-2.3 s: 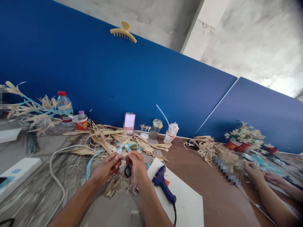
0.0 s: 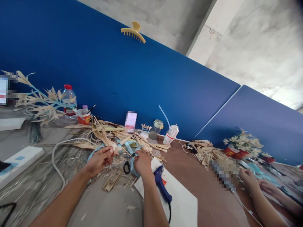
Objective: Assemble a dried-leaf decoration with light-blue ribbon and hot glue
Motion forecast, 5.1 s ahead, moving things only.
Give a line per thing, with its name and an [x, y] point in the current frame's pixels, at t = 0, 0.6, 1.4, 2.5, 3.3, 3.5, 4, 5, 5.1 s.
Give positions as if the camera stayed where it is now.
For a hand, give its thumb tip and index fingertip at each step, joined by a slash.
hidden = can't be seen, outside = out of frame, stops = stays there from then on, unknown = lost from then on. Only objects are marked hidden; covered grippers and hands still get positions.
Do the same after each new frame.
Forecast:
dried-leaf flower sprig: [115, 149] [115, 149] [114, 149] [116, 149] [115, 154] [115, 154] stops
black-handled scissors: [128, 165] [128, 162] [123, 152] [130, 151] [139, 168] [139, 168] [137, 168] stops
left hand: [114, 150]/[112, 154] [115, 151]/[115, 152] [114, 152]/[113, 153] [116, 152]/[118, 152] [114, 155]/[116, 157] [115, 156]/[116, 159] stops
right hand: [137, 157]/[134, 153] [139, 157]/[135, 152] [137, 149]/[133, 150] [129, 153]/[127, 147] [148, 171]/[138, 171] [146, 170]/[137, 172] [144, 170]/[136, 172] [140, 171]/[135, 172] [140, 172]/[135, 172]

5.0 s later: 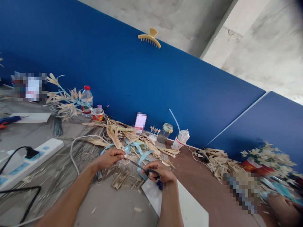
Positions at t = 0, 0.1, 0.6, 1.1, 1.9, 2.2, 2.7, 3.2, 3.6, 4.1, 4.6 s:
dried-leaf flower sprig: [125, 156] [125, 156] [125, 156] [122, 147] [127, 149] [125, 148] [126, 148] [124, 147] [122, 145] [120, 144] [123, 145]
black-handled scissors: [145, 170] [145, 170] [144, 170] [144, 155] [138, 156] [137, 156] [138, 156] [139, 156] [137, 161] [143, 163] [143, 163]
left hand: [125, 156]/[125, 160] [125, 156]/[125, 160] [125, 157]/[125, 160] [122, 145]/[121, 152] [125, 153]/[123, 154] [126, 151]/[125, 154] [127, 151]/[126, 153] [126, 150]/[125, 153] [123, 147]/[123, 150] [121, 144]/[121, 147] [126, 148]/[127, 149]
right hand: [149, 173]/[143, 174] [149, 174]/[143, 173] [149, 175]/[143, 174] [143, 158]/[142, 151] [140, 162]/[139, 154] [140, 162]/[139, 153] [139, 161]/[139, 157] [140, 157]/[140, 155] [139, 160]/[138, 161] [127, 157]/[124, 155] [125, 157]/[122, 157]

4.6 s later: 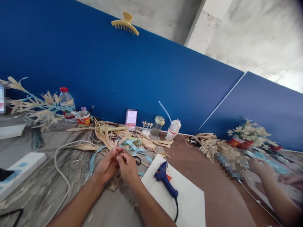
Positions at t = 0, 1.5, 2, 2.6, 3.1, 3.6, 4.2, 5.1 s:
dried-leaf flower sprig: [116, 146] [118, 148] [107, 139] [111, 146] [106, 141] [105, 142] [109, 144] [115, 147]
light-blue ribbon: [133, 148] [133, 148] [133, 148] [133, 148] [133, 148] [133, 148] [137, 151] [123, 155]
left hand: [118, 149]/[120, 150] [121, 152]/[123, 150] [110, 145]/[110, 145] [112, 148]/[113, 148] [106, 145]/[106, 144] [107, 146]/[107, 144] [110, 147]/[111, 145] [116, 151]/[118, 150]
right hand: [119, 157]/[115, 159] [121, 155]/[117, 157] [134, 149]/[131, 148] [143, 147]/[142, 143] [121, 160]/[117, 154] [146, 152]/[143, 151] [143, 152]/[143, 154] [126, 166]/[124, 160]

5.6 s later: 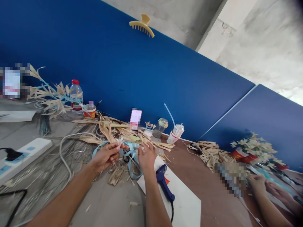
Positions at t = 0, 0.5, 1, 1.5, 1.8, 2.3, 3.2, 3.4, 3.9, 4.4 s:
dried-leaf flower sprig: [120, 143] [128, 152] [124, 146] [124, 149] [124, 150] [125, 150] [122, 146] stops
light-blue ribbon: [132, 152] [130, 155] [132, 152] [128, 154] [128, 154] [128, 153] [127, 154] stops
dark blue hot glue gun: [163, 181] [163, 181] [163, 181] [163, 181] [163, 181] [163, 181] [163, 181] [163, 181] [160, 180] [167, 173]
left hand: [122, 148]/[123, 148] [127, 157]/[128, 158] [125, 151]/[127, 152] [124, 149]/[122, 152] [124, 150]/[124, 151] [125, 151]/[123, 153] [123, 148]/[119, 150] stops
right hand: [139, 146]/[139, 144] [129, 148]/[128, 155] [136, 147]/[135, 152] [130, 151]/[128, 154] [128, 152]/[128, 155] [128, 154]/[127, 156] [147, 144]/[145, 143] [157, 161]/[156, 158] [163, 185]/[164, 179] [171, 177]/[171, 170]

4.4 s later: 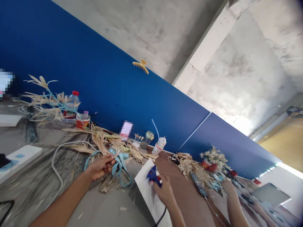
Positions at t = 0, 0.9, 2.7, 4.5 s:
dark blue hot glue gun: [154, 177] [145, 170] hidden [128, 170]
right hand: [156, 184]/[156, 178] [142, 170]/[139, 168] unknown

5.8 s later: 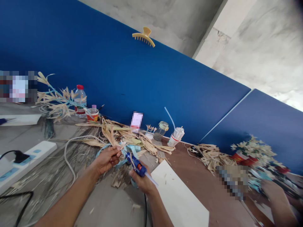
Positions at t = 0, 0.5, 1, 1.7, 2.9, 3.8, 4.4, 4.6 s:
light-blue ribbon: [127, 153] [127, 153] [127, 153] [128, 152] [131, 158] [127, 157] [127, 159] [127, 160]
dark blue hot glue gun: [137, 166] [137, 166] [138, 166] [137, 165] [160, 179] [163, 182] stops
left hand: [122, 149]/[118, 151] [122, 149]/[118, 151] [122, 148]/[118, 150] [122, 149]/[118, 151] [122, 149]/[120, 150] [123, 149]/[120, 152] [126, 152]/[123, 154] [125, 152]/[122, 155]
right hand: [131, 170]/[133, 171] [130, 171]/[132, 171] [131, 170]/[134, 171] [130, 170]/[133, 170] [164, 189]/[164, 181] [127, 158]/[128, 158] [130, 155]/[129, 157] [129, 157]/[129, 157]

